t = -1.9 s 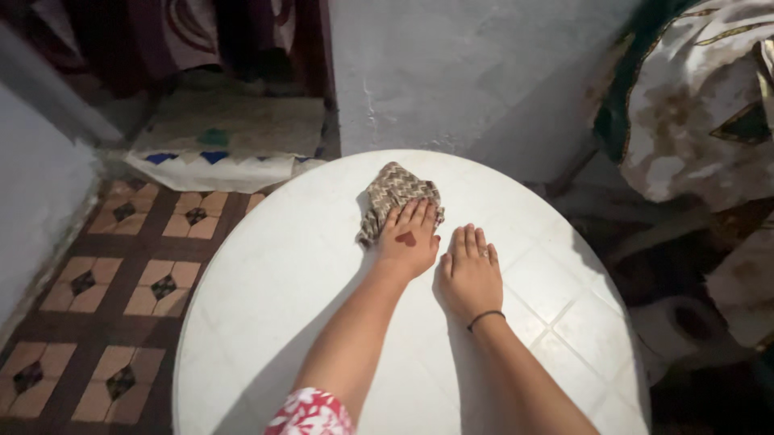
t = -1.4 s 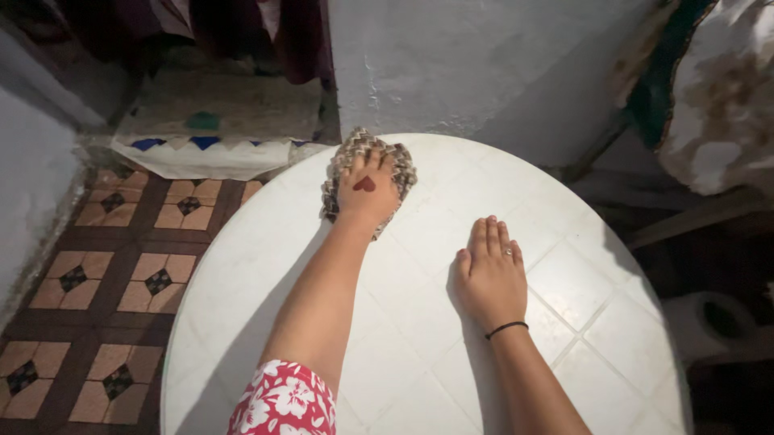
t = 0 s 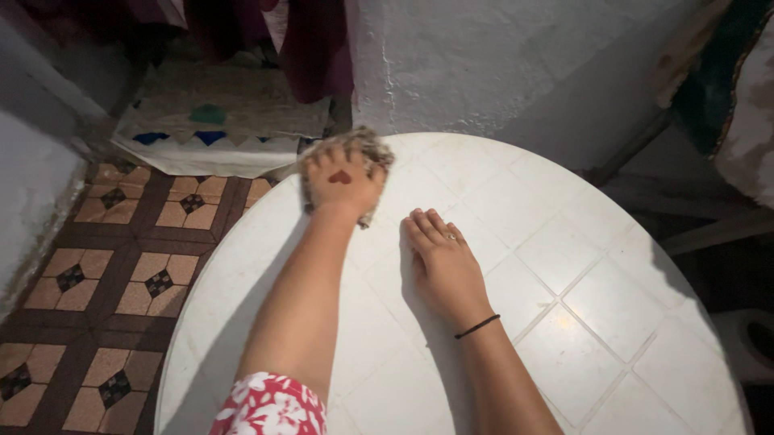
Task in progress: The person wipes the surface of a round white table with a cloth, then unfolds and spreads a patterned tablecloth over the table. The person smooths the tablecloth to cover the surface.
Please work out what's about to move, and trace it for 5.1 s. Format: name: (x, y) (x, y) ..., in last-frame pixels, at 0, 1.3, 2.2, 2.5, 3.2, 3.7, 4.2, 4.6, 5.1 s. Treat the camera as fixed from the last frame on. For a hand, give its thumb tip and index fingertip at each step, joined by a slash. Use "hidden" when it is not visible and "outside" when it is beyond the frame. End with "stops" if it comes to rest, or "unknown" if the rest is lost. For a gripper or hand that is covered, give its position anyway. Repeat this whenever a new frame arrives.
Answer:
brown patterned wiping cloth: (347, 172) (267, 217) (282, 283) (254, 326) (207, 376) outside outside outside (220, 409)
left hand: (377, 166)/(351, 139) (284, 210)/(241, 208) (328, 280)/(271, 247) (300, 320)/(235, 291) (223, 358)/(182, 380) outside outside outside (246, 395)/(166, 380)
right hand: (420, 253)/(407, 220) (409, 243)/(408, 207) (366, 265)/(360, 224) (369, 281)/(385, 234) (357, 321)/(369, 269) (353, 319)/(367, 268) (356, 318)/(371, 267) (372, 411)/(387, 347) (373, 434)/(387, 365)

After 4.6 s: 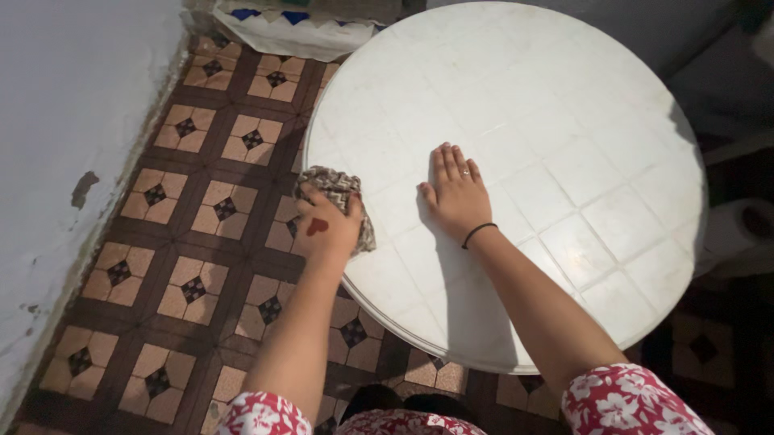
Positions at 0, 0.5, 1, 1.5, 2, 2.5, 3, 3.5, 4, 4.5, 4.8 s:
brown patterned wiping cloth: (335, 207) (325, 168) (328, 148) (334, 143) (409, 184) (412, 187) (378, 226) (376, 253) (389, 277) (408, 295) (415, 300)
left hand: (356, 199)/(298, 185) (345, 160)/(294, 143) (347, 141)/(302, 125) (370, 141)/(331, 111) (428, 201)/(417, 148) (379, 164)/(361, 141) (377, 168)/(350, 143) (364, 186)/(355, 165) (380, 210)/(358, 179) stops
right hand: (425, 184)/(441, 149) (425, 193)/(440, 157) (426, 198)/(440, 160) (428, 199)/(441, 163) (450, 193)/(456, 165) (385, 204)/(395, 164) (337, 253)/(350, 209) (333, 291)/(353, 234) (356, 320)/(370, 257) (372, 336)/(382, 276) (375, 345)/(387, 282)

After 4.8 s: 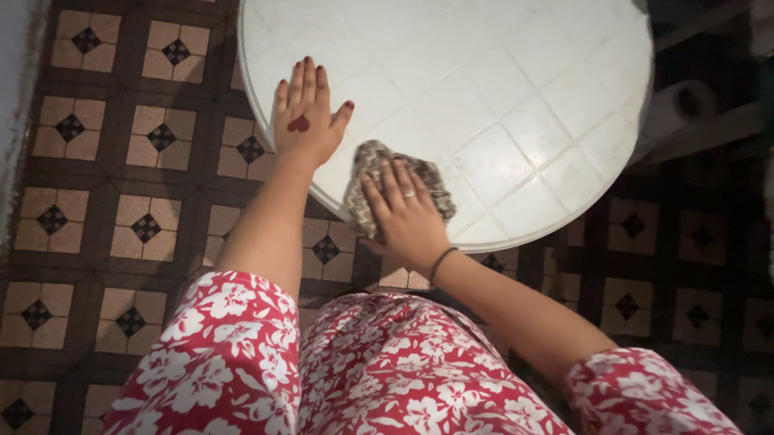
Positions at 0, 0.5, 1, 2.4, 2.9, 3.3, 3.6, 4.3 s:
brown patterned wiping cloth: (398, 191) (415, 201) (378, 184) (445, 201) (521, 211) (476, 208) (538, 197) (529, 198)
left hand: (349, 103)/(318, 66) (350, 106)/(319, 64) (349, 105)/(317, 63) (406, 172)/(384, 114) (397, 164)/(386, 117) (423, 173)/(410, 129) (431, 172)/(416, 128) (443, 183)/(428, 137)
right hand: (360, 240)/(366, 175) (386, 244)/(388, 185) (356, 222)/(348, 170) (415, 253)/(415, 183) (479, 260)/(491, 188) (444, 220)/(459, 176) (506, 201)/(527, 162) (501, 190)/(542, 165)

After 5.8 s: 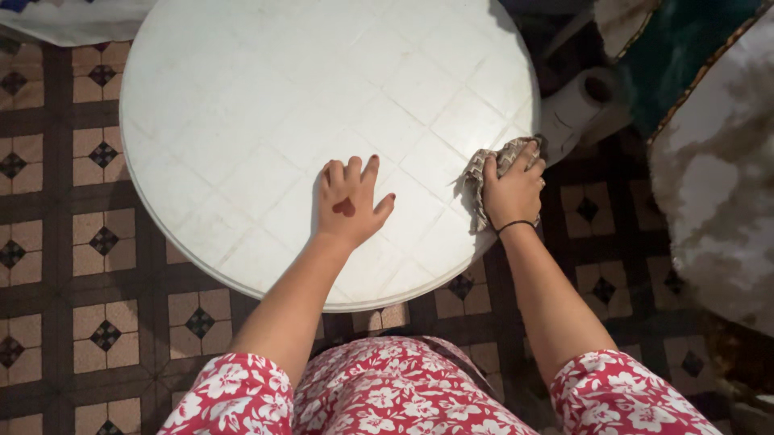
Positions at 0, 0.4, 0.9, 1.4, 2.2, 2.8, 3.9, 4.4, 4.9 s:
brown patterned wiping cloth: (503, 181) (508, 160) (517, 136) (514, 87) (438, 116) (475, 89) (491, 69) (490, 60) (479, 29)
left hand: (389, 200)/(370, 162) (390, 166)/(373, 157) (394, 155)/(374, 116) (395, 153)/(372, 110) (390, 153)/(373, 108) (393, 146)/(375, 103) (409, 77)/(401, 70) (416, 65)/(402, 39) (422, 67)/(398, 19)
right hand: (489, 158)/(536, 141) (491, 142)/(529, 118) (492, 122)/(526, 93) (485, 70)/(519, 40) (401, 125)/(415, 79) (440, 78)/(469, 45) (458, 59)/(486, 25) (459, 48)/(489, 15) (440, 25)/outside

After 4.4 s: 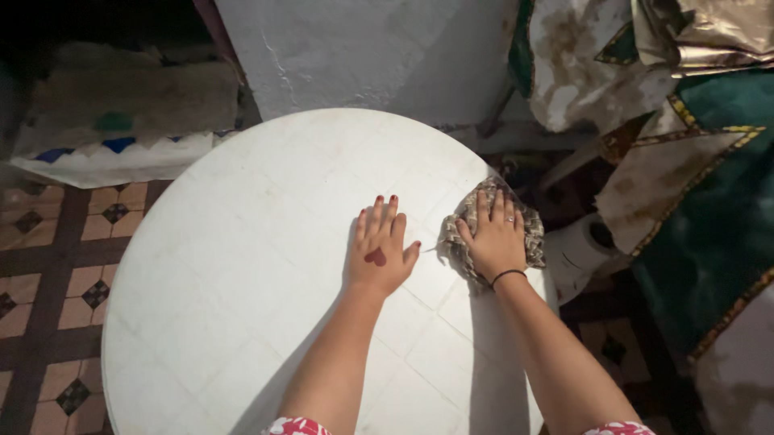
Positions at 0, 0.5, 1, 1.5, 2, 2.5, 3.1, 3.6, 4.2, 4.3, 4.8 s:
brown patterned wiping cloth: (491, 232) (476, 200) (499, 215) (491, 187) (487, 186) (483, 182) (472, 183) (468, 172) (451, 191) (453, 192) (460, 202)
left hand: (415, 245)/(400, 218) (422, 247)/(395, 201) (417, 243)/(397, 207) (428, 245)/(405, 197) (425, 247)/(402, 196) (425, 244)/(400, 192) (423, 245)/(399, 194) (426, 240)/(399, 190) (414, 231)/(398, 188) (413, 226)/(393, 192) (384, 192)/(365, 158)
right hand: (458, 221)/(485, 189) (437, 197)/(458, 160) (467, 200)/(493, 173) (461, 165)/(487, 155) (453, 165)/(486, 149) (446, 162)/(481, 147) (435, 170)/(469, 145) (436, 162)/(468, 134) (418, 193)/(429, 156) (424, 192)/(440, 155) (429, 195)/(450, 159)

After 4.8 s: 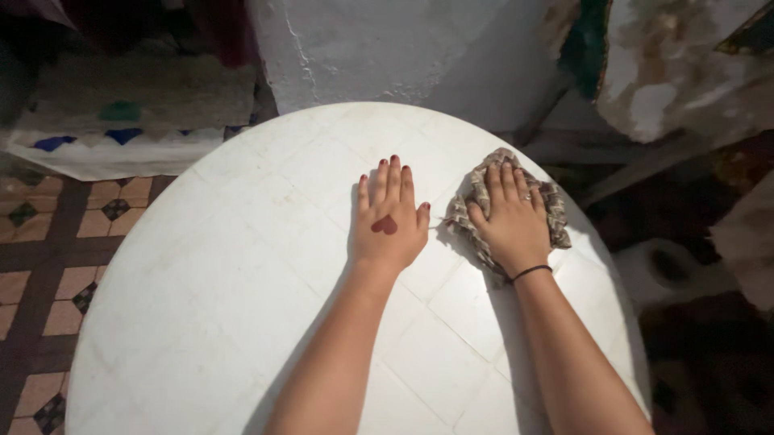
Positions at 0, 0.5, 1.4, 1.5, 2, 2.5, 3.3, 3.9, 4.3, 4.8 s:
brown patterned wiping cloth: (507, 214) (484, 158) (441, 131) (437, 131) (485, 144) (454, 138) (515, 229) (372, 167) (289, 279) (340, 352)
left hand: (423, 204)/(402, 166) (437, 199)/(399, 153) (440, 191)/(392, 149) (442, 193)/(393, 150) (444, 193)/(395, 147) (441, 188)/(391, 141) (324, 249)/(287, 205) (288, 222)/(242, 182) (267, 226)/(230, 184) (279, 270)/(250, 224)
right hand: (472, 206)/(495, 166) (441, 147)/(482, 112) (403, 125)/(425, 102) (396, 129)/(413, 94) (443, 126)/(477, 121) (417, 131)/(441, 101) (475, 224)/(497, 183) (332, 175)/(344, 130) (223, 305)/(229, 247) (301, 376)/(295, 314)

